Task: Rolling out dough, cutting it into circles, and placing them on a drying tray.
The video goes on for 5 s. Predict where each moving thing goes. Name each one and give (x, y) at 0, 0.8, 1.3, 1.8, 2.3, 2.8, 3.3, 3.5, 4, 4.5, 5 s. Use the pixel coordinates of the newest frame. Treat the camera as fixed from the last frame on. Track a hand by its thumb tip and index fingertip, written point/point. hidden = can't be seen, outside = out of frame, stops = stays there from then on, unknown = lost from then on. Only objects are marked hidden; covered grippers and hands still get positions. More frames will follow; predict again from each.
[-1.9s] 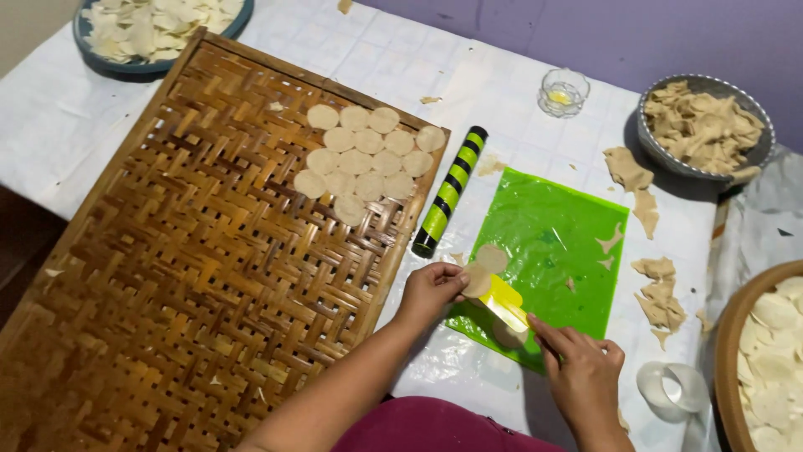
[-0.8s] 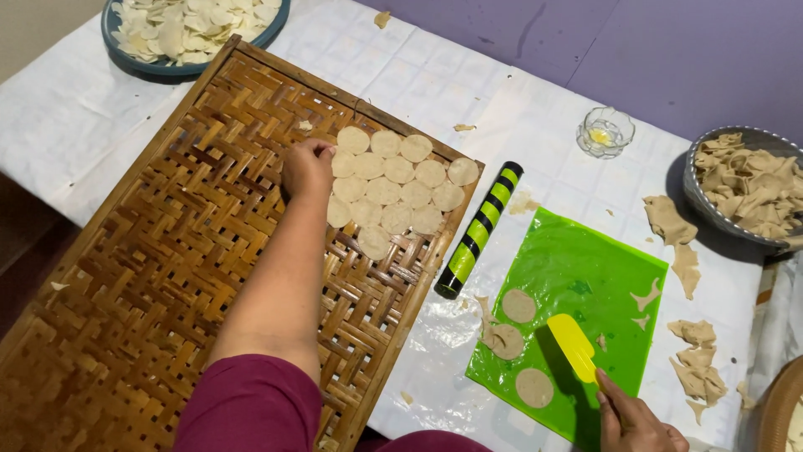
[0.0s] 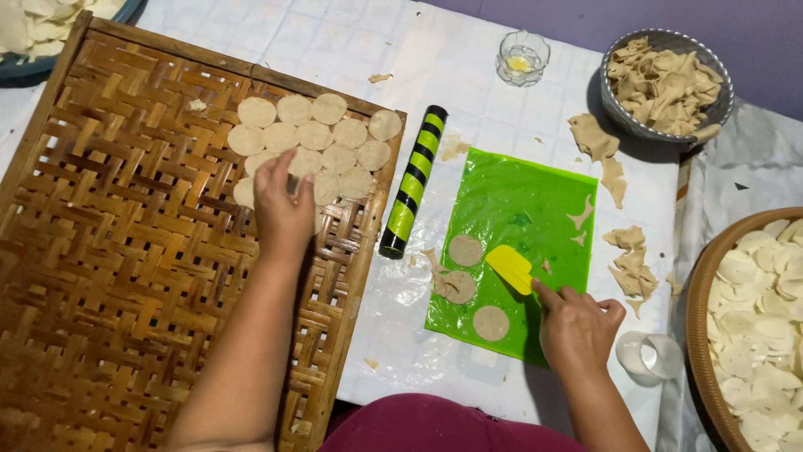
yellow plastic spatula: (514, 272) (479, 287) (494, 282) (516, 280) (557, 304) (543, 338) (520, 345) (511, 339) (508, 301) (520, 302) (521, 286)
round dough disc: (465, 250) (437, 266) (267, 192) (244, 166) (231, 164) stops
round dough disc: (491, 323) (491, 323) (491, 323) (491, 323) (491, 323) (491, 323) (476, 326) (472, 321) (310, 169) (286, 90) (271, 77)
left hand: (306, 177)/(293, 150) (422, 262)/(425, 258) (250, 192)/(251, 181) (226, 156)/(229, 152) (217, 150)/(187, 127) (358, 231)/(353, 208) (461, 298)/(474, 307) (463, 311)/(464, 305) (303, 171)/(307, 163) (275, 81)/(280, 79) (239, 47)/(232, 62)
right hand: (549, 304)/(540, 286) (517, 325)/(504, 299) (529, 318)/(521, 295) (548, 316)/(544, 295) (593, 347)/(586, 324) (582, 377)/(570, 354) (556, 377)/(544, 357) (556, 372)/(539, 348) (546, 340)/(539, 319) (549, 314)/(547, 322) (557, 324)/(551, 302)

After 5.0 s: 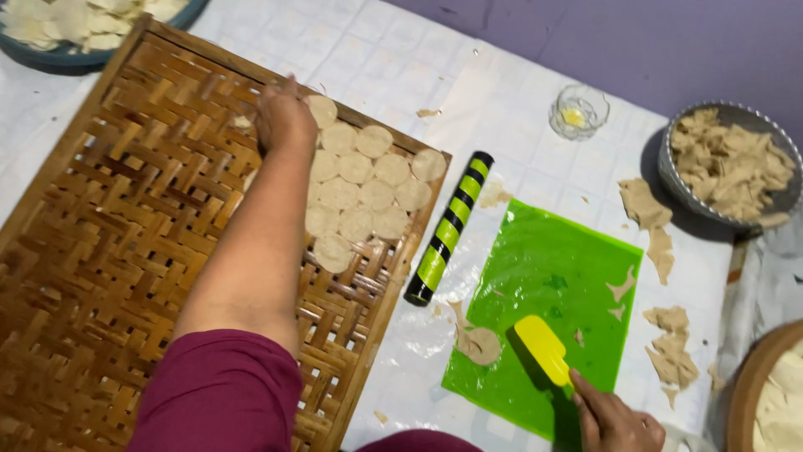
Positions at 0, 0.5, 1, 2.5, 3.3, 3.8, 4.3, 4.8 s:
yellow plastic spatula: (547, 353) (530, 372) (513, 362) (552, 401) (522, 404) (508, 387) (522, 359) (524, 370)
round dough disc: (482, 345) (482, 345) (482, 345) (482, 345) (485, 363) (449, 349) (269, 148) (296, 113)
left hand: (294, 81)/(284, 92) (418, 270)/(429, 252) (448, 381)/(460, 375) (445, 390)/(466, 385) (450, 365)/(445, 341) (448, 356)/(441, 316) (263, 155)/(237, 116) (281, 108)/(265, 76)
right hand: (581, 402)/(578, 378) (566, 420)/(560, 395) (546, 396)/(534, 376) (581, 451)/(580, 424) (561, 449)/(549, 420) (544, 435)/(540, 406) (557, 394)/(556, 379) (554, 393)/(554, 377)

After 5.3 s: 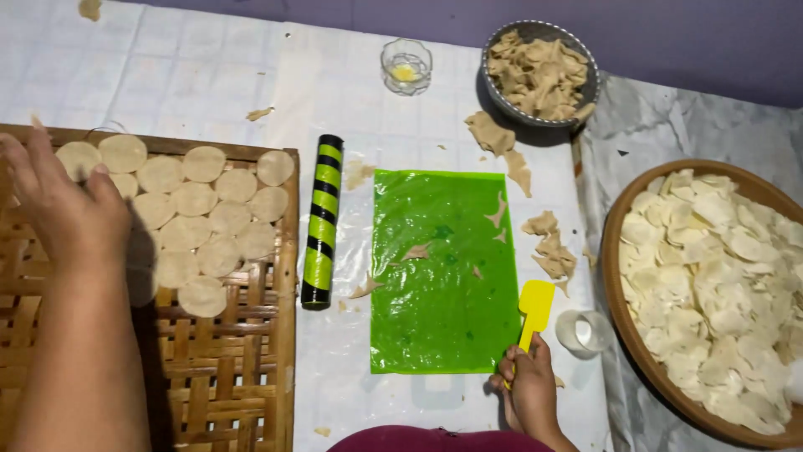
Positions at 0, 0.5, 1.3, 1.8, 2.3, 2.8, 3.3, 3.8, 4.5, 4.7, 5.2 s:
yellow plastic spatula: (534, 311) (550, 264) (519, 161) (527, 189) (534, 285) (566, 273) (516, 276) (483, 256) (474, 240) (489, 298) (500, 356)
green and black striped rolling pin: (322, 221) (322, 221) (322, 221) (322, 221) (322, 221) (322, 221) (322, 221) (344, 218) (333, 214) (342, 222) (468, 224)
clump of ragged dough scraps: (550, 247) (537, 238) (478, 243) (478, 243) (478, 243) (478, 243) hidden hidden hidden hidden hidden
large flat dough scrap: (491, 134) (491, 134) (509, 133) (514, 156) (471, 232) (471, 232) (483, 246) (493, 235) (523, 231) (539, 230) (539, 230)
left hand: (86, 174)/(31, 124) (424, 330)/(421, 298) (437, 320)/(421, 287) (436, 318)/(418, 284) (432, 322)/(415, 288) (409, 312)/(402, 285) (458, 316)/(448, 290) (372, 260)/(341, 224) (364, 257)/(336, 217) (358, 257)/(333, 230) (441, 251)/(456, 211)
right hand: (518, 356)/(526, 329) (539, 316)/(548, 282) (521, 181)/(523, 167) (533, 219)/(527, 200) (561, 326)/(571, 300) (595, 305)/(591, 304) (531, 313)/(521, 285) (512, 278)/(501, 267) (519, 287)/(490, 248) (541, 335)/(512, 298) (519, 218)/(517, 201)

